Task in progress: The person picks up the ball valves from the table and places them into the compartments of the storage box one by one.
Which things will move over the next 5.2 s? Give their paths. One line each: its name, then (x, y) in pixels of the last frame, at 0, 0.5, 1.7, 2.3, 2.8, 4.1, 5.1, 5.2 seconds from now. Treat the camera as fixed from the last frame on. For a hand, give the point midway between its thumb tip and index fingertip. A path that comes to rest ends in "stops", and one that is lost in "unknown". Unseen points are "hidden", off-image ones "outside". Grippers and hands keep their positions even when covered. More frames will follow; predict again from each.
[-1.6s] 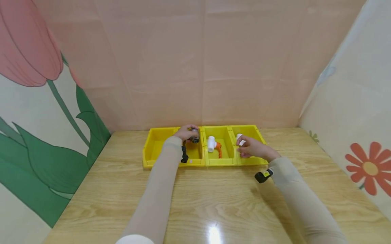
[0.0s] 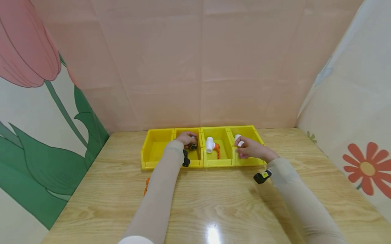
left hand: (204, 140) (204, 140) (204, 139) (202, 135) (196, 134) (168, 173) (173, 179) (173, 179)

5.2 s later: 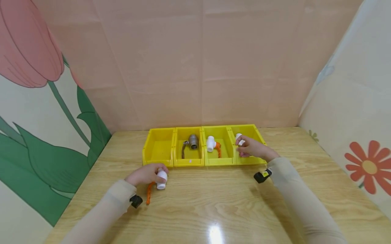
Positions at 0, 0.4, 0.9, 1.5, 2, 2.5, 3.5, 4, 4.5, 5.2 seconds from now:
white plastic ball valve with orange handle: (160, 180) (161, 181) (159, 180) (160, 162) (158, 139) (160, 131) (163, 138) (164, 140) (165, 142) (166, 143)
left hand: (174, 178) (174, 179) (173, 179) (173, 159) (171, 136) (172, 127) (175, 133) (176, 136) (177, 137) (178, 139)

